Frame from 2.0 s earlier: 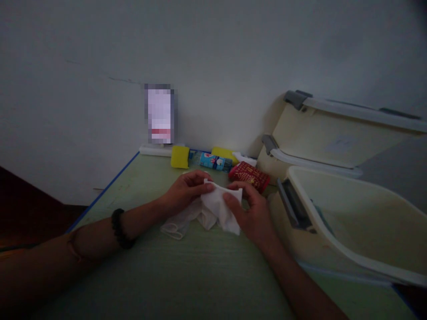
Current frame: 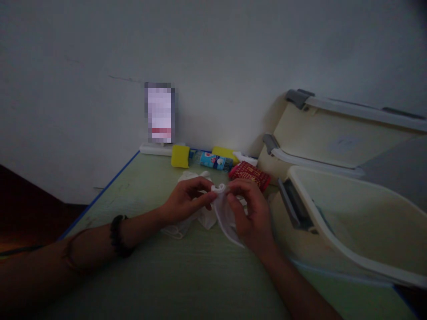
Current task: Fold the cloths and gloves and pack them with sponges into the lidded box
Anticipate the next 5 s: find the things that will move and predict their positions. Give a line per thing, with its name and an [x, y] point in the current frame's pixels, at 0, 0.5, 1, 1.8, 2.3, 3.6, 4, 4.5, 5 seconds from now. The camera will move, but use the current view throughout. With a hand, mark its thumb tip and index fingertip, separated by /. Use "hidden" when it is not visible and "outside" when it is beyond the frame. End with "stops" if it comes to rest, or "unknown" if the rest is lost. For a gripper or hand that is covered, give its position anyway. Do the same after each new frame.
white glove: [223, 209] [213, 210] [211, 196] [217, 187] [217, 188] [226, 199] [224, 198] [224, 200] [223, 203]
left hand: [217, 197]/[215, 192] [213, 190]/[212, 188] [208, 175]/[205, 170] [206, 175]/[207, 175] [208, 180]/[213, 185] [217, 202]/[215, 197] [218, 204]/[214, 199] [220, 208]/[209, 206] [216, 198]/[210, 209]
right hand: [232, 197]/[227, 188] [223, 203]/[223, 196] [213, 212]/[214, 207] [240, 183]/[236, 183] [216, 202]/[219, 193] [228, 201]/[224, 193] [230, 197]/[223, 193] [237, 193]/[228, 187] [242, 190]/[235, 182]

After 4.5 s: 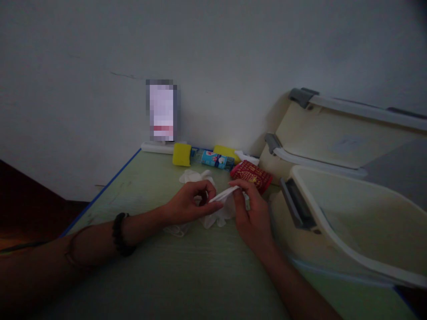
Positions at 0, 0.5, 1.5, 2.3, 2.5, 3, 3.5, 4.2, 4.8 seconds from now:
white glove: [225, 198] [225, 201] [225, 198] [225, 198] [222, 199] [223, 199] [225, 198] [220, 204] [218, 210]
left hand: [222, 206]/[210, 205] [218, 196]/[211, 208] [213, 195]/[216, 192] [216, 194]/[220, 192] [213, 191]/[217, 190] [218, 201]/[224, 193] [217, 193]/[206, 190] [211, 181]/[199, 185] [214, 185]/[208, 193]
right hand: [239, 192]/[230, 186] [244, 189]/[237, 181] [245, 193]/[230, 186] [247, 194]/[229, 188] [237, 198]/[227, 191] [230, 201]/[229, 202] [246, 197]/[244, 203] [235, 194]/[232, 201] [240, 194]/[235, 199]

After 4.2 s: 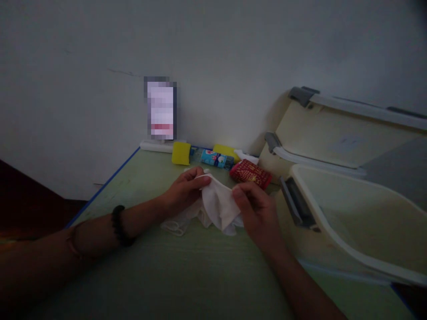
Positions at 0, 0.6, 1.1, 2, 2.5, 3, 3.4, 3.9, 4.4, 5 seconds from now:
white glove: [220, 203] [217, 209] [220, 212] [222, 195] [217, 197] [215, 196] [221, 198] stops
left hand: [211, 179]/[199, 183] [214, 184]/[208, 191] [213, 192]/[209, 198] [214, 185]/[209, 173] [218, 191]/[208, 186] [216, 189]/[209, 183] [215, 189]/[217, 185] [212, 192]/[210, 187] [214, 193]/[213, 189] [214, 190]/[221, 185]
right hand: [235, 192]/[232, 199] [240, 193]/[235, 197] [237, 194]/[232, 199] [234, 191]/[230, 185] [222, 204]/[222, 203] [221, 207]/[216, 202] [236, 197]/[231, 195] [229, 199]/[228, 195] [226, 198]/[228, 197] [224, 198]/[228, 197]

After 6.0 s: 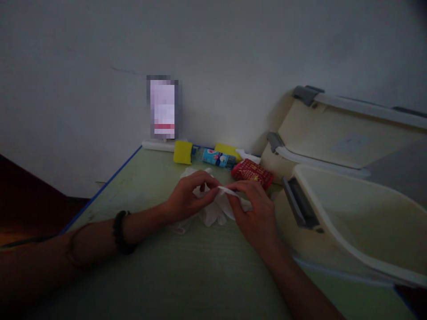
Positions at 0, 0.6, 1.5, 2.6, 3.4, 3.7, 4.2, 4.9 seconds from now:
white glove: [224, 198] [216, 189] [228, 189] [224, 194] [227, 201] [220, 196] [223, 203] [220, 203]
left hand: [217, 192]/[219, 190] [207, 172]/[208, 175] [208, 167]/[209, 180] [215, 178]/[215, 182] [219, 186]/[213, 184] [217, 182]/[213, 182] [219, 189]/[221, 188] [216, 181]/[215, 184]
right hand: [232, 195]/[227, 190] [228, 194]/[228, 188] [246, 181]/[244, 182] [238, 190]/[261, 164] [234, 191]/[233, 189] [223, 200]/[217, 190] [228, 196]/[221, 186] [222, 200]/[217, 182]

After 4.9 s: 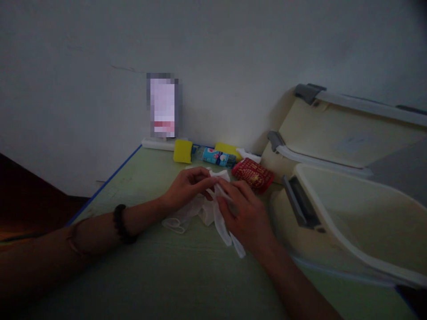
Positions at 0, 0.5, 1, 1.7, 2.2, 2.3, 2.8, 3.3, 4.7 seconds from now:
white glove: [220, 203] [218, 196] [213, 178] [212, 180] [210, 183] [210, 182] [208, 187] [211, 184] [219, 201]
left hand: [216, 181]/[215, 183] [214, 176]/[210, 173] [201, 161]/[198, 162] [198, 160]/[205, 162] [206, 166]/[211, 167] [206, 167]/[208, 167] [210, 168]/[205, 170] [202, 159]/[199, 168] [210, 170]/[213, 173]
right hand: [222, 199]/[217, 181] [226, 201]/[216, 194] [224, 210]/[216, 198] [220, 200]/[222, 189] [232, 193]/[230, 183] [236, 190]/[232, 183] [228, 190]/[221, 185] [219, 200]/[222, 197] [222, 197]/[220, 201]

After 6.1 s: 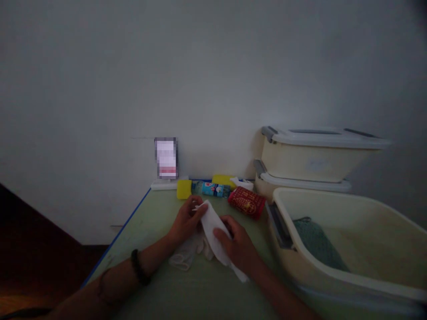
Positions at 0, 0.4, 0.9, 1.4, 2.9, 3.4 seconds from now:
left hand: [208, 205]/[202, 206] [205, 201]/[198, 194] [213, 216]/[212, 209] [215, 224]/[215, 216] [206, 222]/[210, 216] [213, 220]/[215, 216]
right hand: [215, 229]/[213, 227] [208, 238]/[210, 231] [216, 226]/[215, 225] [219, 225]/[217, 217] [225, 230]/[220, 230] [224, 219]/[224, 220]

